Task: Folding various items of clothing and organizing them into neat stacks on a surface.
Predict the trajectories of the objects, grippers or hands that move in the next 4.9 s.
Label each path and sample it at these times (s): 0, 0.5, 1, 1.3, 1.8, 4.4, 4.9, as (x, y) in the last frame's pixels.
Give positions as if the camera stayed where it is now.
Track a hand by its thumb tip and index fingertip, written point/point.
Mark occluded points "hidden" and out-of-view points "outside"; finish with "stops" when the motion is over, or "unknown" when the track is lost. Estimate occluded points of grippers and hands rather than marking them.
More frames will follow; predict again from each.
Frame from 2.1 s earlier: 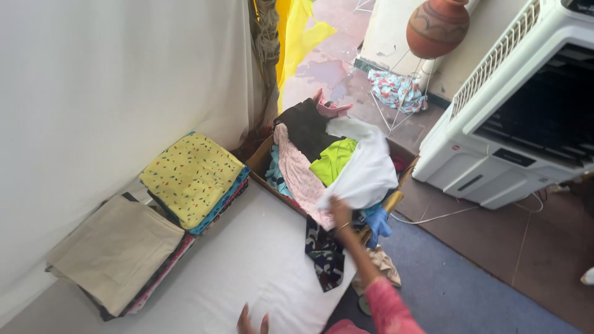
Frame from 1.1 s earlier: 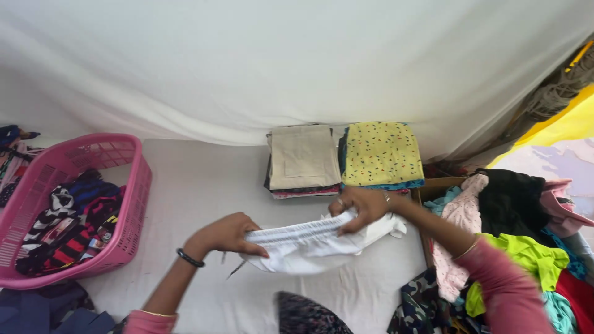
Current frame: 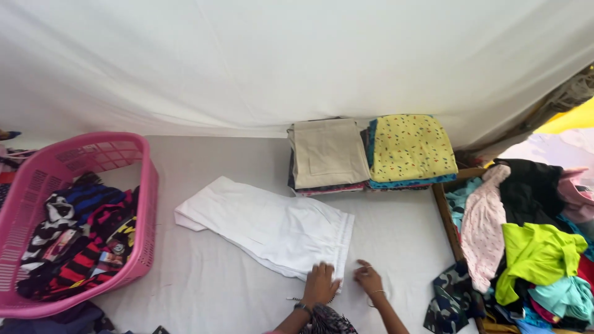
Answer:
white drawstring pants: (274, 227) (268, 227) (277, 242) (335, 269) (339, 258) (304, 256) (305, 261)
left hand: (343, 287)/(337, 276) (338, 275)/(330, 250) (308, 278)/(326, 308) (234, 260)/(249, 247) (213, 276)/(215, 269) unknown
right hand: (359, 273)/(359, 260) (355, 270)/(346, 270) (348, 273)/(346, 267) (431, 272)/(428, 269) (462, 280)/(457, 270) (440, 282)/(435, 276) (426, 277)/(438, 289)

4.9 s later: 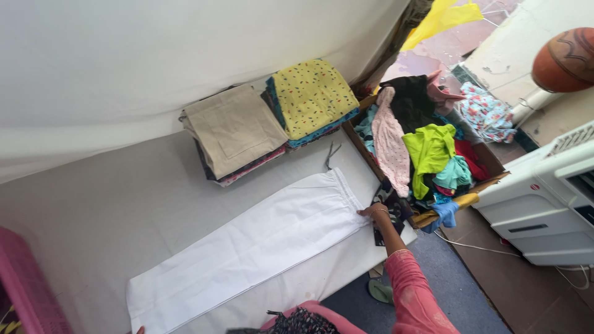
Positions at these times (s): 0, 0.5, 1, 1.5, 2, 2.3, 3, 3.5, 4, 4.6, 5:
white drawstring pants: (251, 250) (270, 259) (268, 260) (259, 259) (260, 253) (263, 255) (261, 257) (269, 243) (287, 233) (287, 234) (291, 239)
right hand: (356, 209)/(368, 214) (370, 231)/(374, 221) (352, 226)/(360, 216) (290, 235)/(287, 220) (169, 289)/(153, 281) (143, 299)/(130, 284) (131, 310)/(133, 301) (263, 219)/(254, 214) (301, 225)/(305, 222) (310, 232)/(313, 227) (346, 211)/(356, 203)

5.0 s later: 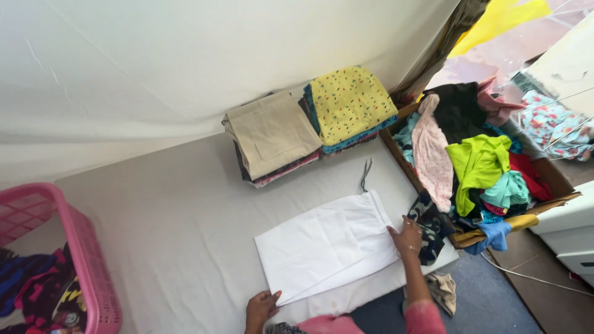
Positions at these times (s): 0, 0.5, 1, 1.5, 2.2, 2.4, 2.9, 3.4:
white drawstring pants: (329, 246) (327, 244) (309, 254) (306, 255) (292, 254) (294, 255) (314, 245) (314, 235)
left hand: (281, 287)/(279, 290) (275, 260)/(282, 264) (280, 257)/(286, 257) (278, 266)/(261, 258) (240, 251)/(263, 251) (259, 238)/(268, 242) (291, 256)/(298, 247) (292, 248)/(305, 250)
right hand: (389, 223)/(401, 215) (366, 226)/(372, 206) (311, 294)/(312, 283) (319, 240)/(323, 234) (329, 305)/(315, 287) (335, 311)/(324, 292) (326, 256)/(340, 220) (327, 217)/(326, 202)

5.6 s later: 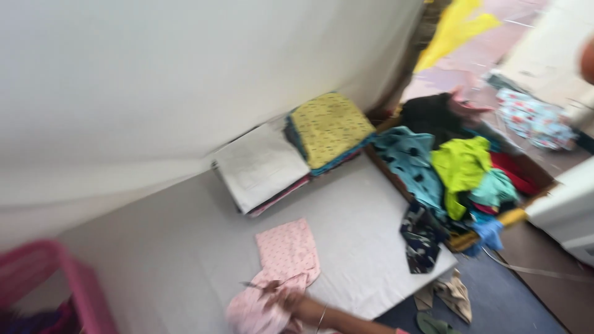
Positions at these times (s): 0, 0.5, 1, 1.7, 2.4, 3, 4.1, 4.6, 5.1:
pink polka-dot pants: (283, 269) (256, 291) (236, 310) (258, 294) (227, 293) (189, 246) (210, 208) (256, 172) (301, 171)
right hand: (282, 297)/(269, 297) (259, 264)/(252, 259) (280, 224)/(278, 220) (241, 253)/(239, 245) (229, 250)/(218, 252) (220, 204)/(218, 205) (261, 115)/(249, 112) (345, 64)/(339, 57) unknown

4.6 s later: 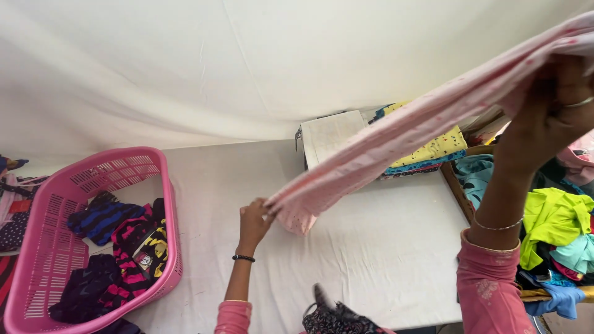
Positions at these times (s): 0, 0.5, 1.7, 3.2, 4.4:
pink polka-dot pants: (390, 144) (412, 163) (363, 254) (360, 245) (365, 254)
left hand: (272, 210)/(271, 204) (236, 238)/(240, 232) (238, 259)/(232, 256) (244, 286)/(233, 280) (303, 264)/(300, 247)

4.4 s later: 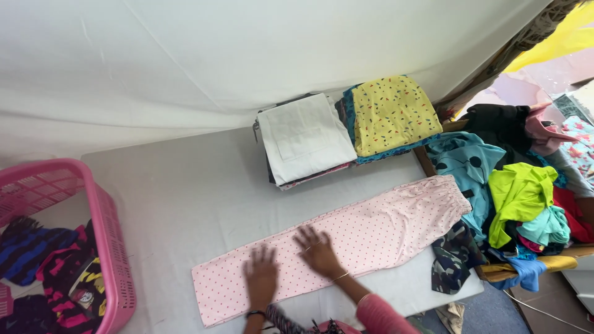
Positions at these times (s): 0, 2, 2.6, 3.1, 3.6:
pink polka-dot pants: (339, 246) (288, 267) (281, 272) (348, 231) (376, 212)
left hand: (275, 265)/(271, 247) (240, 283)/(234, 266) (201, 279)/(188, 264) (192, 297)/(195, 289) (192, 263)/(187, 254)
right hand: (302, 253)/(299, 233) (317, 247)/(332, 229) (351, 225)/(351, 203) (448, 221)/(443, 204) unknown

